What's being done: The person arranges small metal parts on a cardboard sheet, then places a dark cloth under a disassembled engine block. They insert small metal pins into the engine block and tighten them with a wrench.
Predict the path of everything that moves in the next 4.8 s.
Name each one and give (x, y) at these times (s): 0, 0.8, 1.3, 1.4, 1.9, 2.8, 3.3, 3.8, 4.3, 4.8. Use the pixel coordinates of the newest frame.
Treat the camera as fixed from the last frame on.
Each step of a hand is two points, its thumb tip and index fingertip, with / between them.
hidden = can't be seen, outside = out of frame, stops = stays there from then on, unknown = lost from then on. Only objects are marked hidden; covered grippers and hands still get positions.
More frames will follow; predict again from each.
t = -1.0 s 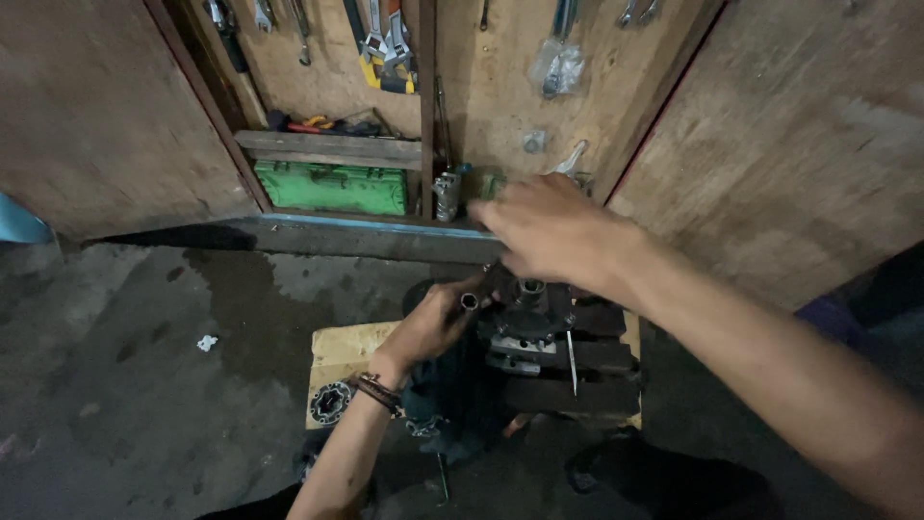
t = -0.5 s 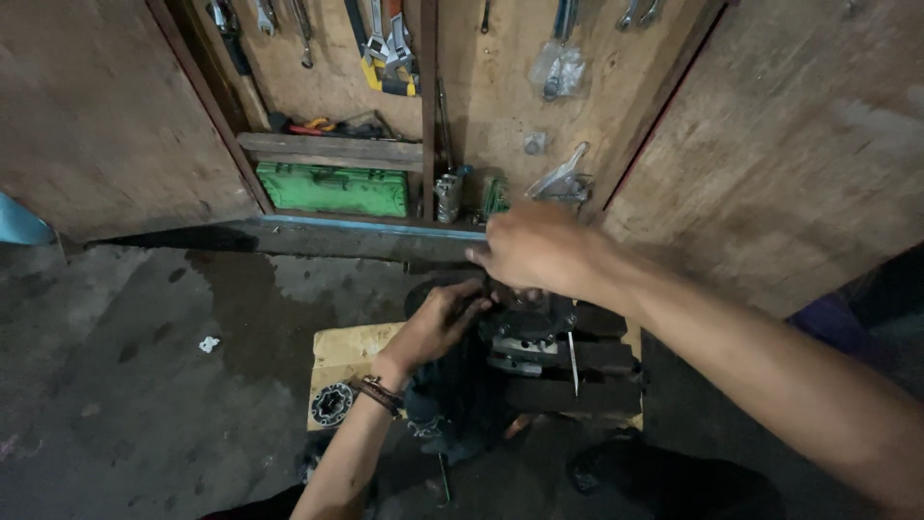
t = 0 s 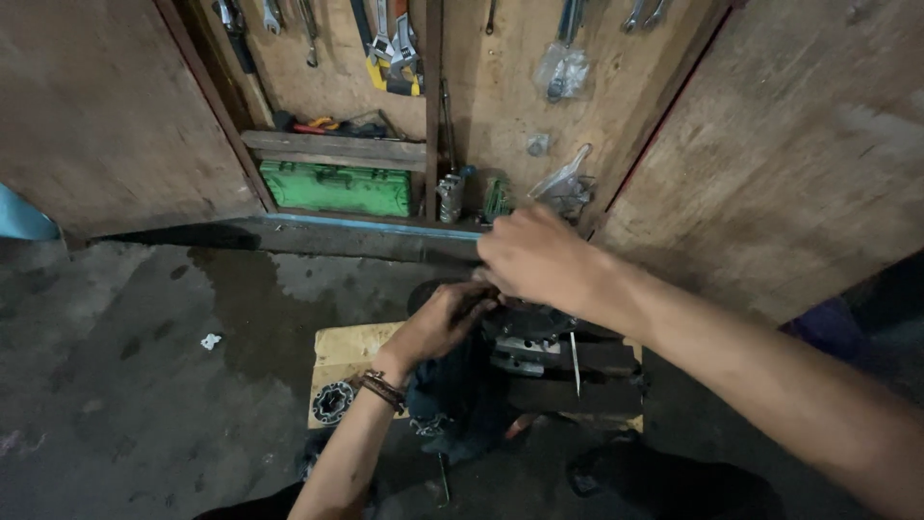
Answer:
right hand: (487, 272)/(503, 260) (494, 265)/(505, 255) (511, 234)/(488, 242) (513, 232)/(509, 251) (498, 251)/(497, 238) (488, 249)/(480, 245) (495, 259)/(513, 258) (508, 252)/(519, 254) (505, 251)/(492, 239) (497, 267)/(517, 281)

